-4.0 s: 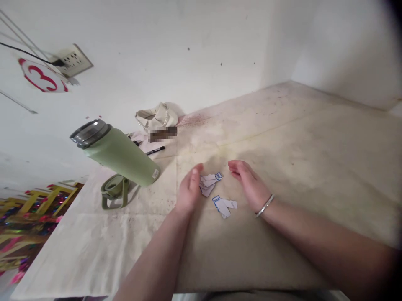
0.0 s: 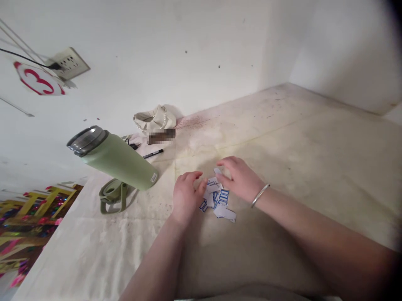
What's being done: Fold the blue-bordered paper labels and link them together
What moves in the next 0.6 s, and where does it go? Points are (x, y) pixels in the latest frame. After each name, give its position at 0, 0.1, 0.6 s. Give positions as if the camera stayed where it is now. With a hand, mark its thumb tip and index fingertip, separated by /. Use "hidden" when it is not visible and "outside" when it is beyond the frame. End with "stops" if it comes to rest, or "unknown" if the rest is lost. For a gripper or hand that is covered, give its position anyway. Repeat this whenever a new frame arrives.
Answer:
left hand: (205, 180)/(202, 175) (209, 187)/(203, 177) (208, 191)/(208, 191)
right hand: (218, 175)/(217, 166) (215, 188)/(213, 170) (214, 192)/(213, 190)

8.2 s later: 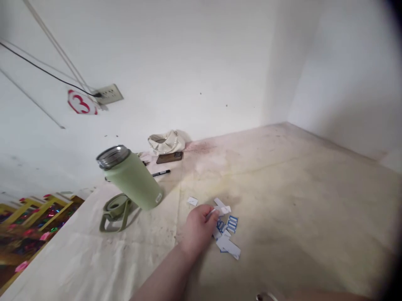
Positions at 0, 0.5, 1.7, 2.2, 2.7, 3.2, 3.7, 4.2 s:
small stack of blue-bordered labels: (212, 212) hidden (215, 206) (216, 207) (217, 208) (213, 202) (216, 195) (218, 195)
left hand: (216, 211)/(215, 222) (213, 215)/(216, 217) (210, 209)/(213, 213) unknown

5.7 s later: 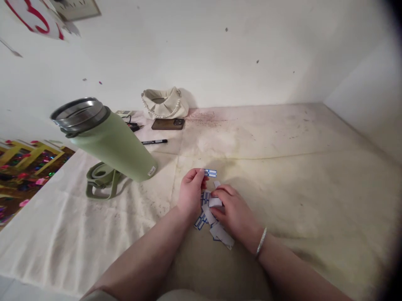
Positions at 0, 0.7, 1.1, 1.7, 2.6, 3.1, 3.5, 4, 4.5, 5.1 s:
small stack of blue-bordered labels: (210, 173) (222, 181) (228, 189) (229, 183) (229, 185) (229, 185) (219, 175) (221, 178) (230, 187) (230, 189)
left hand: (204, 170)/(206, 177) (216, 177)/(218, 182) (226, 185)/(226, 192) (224, 181)/(224, 190) (223, 182)/(225, 178) (223, 183)/(225, 180) (214, 175)/(215, 173) (215, 176)/(216, 174) (223, 184)/(225, 182) (224, 186)/(228, 184)
right hand: (214, 208)/(210, 198) (227, 191)/(223, 192) (232, 187)/(232, 185) (237, 181)/(234, 181) (228, 190)/(226, 182) (234, 181)/(231, 188) (229, 191)/(230, 195) (230, 196)/(233, 199) (241, 191)/(234, 186) (240, 191)/(227, 183)

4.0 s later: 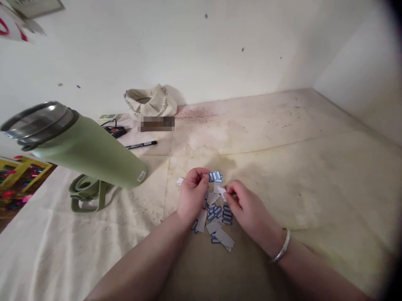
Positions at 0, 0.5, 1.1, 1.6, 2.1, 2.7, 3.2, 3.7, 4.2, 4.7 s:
small stack of blue-bordered labels: (215, 176) (224, 185) (225, 187) (224, 185) (222, 187) (222, 183) (210, 177) (211, 178) (207, 173) (216, 180)
left hand: (208, 175)/(209, 173) (217, 183)/(219, 180) (218, 185)/(222, 182) (217, 182)/(220, 179) (218, 183)/(221, 180) (221, 186)/(222, 181) (204, 179)/(207, 179) (207, 181)/(209, 180) (205, 176)/(206, 175) (217, 182)/(217, 183)
right hand: (225, 194)/(228, 198) (236, 188)/(228, 184) (235, 189)/(220, 182) (236, 185)/(224, 179) (229, 185)/(223, 180) (228, 183)/(227, 183) (231, 182)/(228, 180) (228, 184)/(224, 181) (219, 188)/(217, 175) (233, 185)/(231, 185)

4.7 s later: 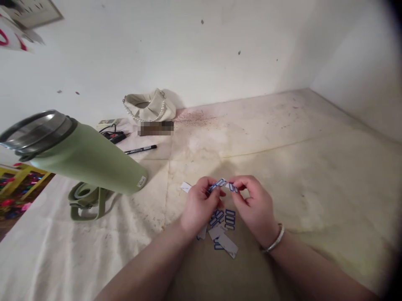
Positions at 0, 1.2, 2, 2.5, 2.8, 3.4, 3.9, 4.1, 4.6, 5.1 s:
small stack of blue-bordered labels: (217, 184) (221, 185) (214, 185) (217, 187) (212, 176) (215, 181) (219, 186) (218, 188) (221, 188) (219, 184)
left hand: (218, 186)/(218, 187) (216, 189)/(218, 188) (212, 188)/(214, 187) (212, 189)/(216, 186) (207, 180)/(208, 180) (209, 184)/(212, 183) (219, 187)/(219, 187) (221, 191)/(220, 188) (216, 191)/(219, 189) (215, 187)/(218, 187)
right hand: (234, 188)/(233, 189) (227, 187)/(227, 174) (220, 199)/(220, 180) (227, 188)/(224, 187) (226, 197)/(218, 191) (221, 194)/(217, 195) (226, 190)/(220, 190) (226, 190)/(220, 189) (225, 191)/(220, 187) (227, 186)/(224, 186)

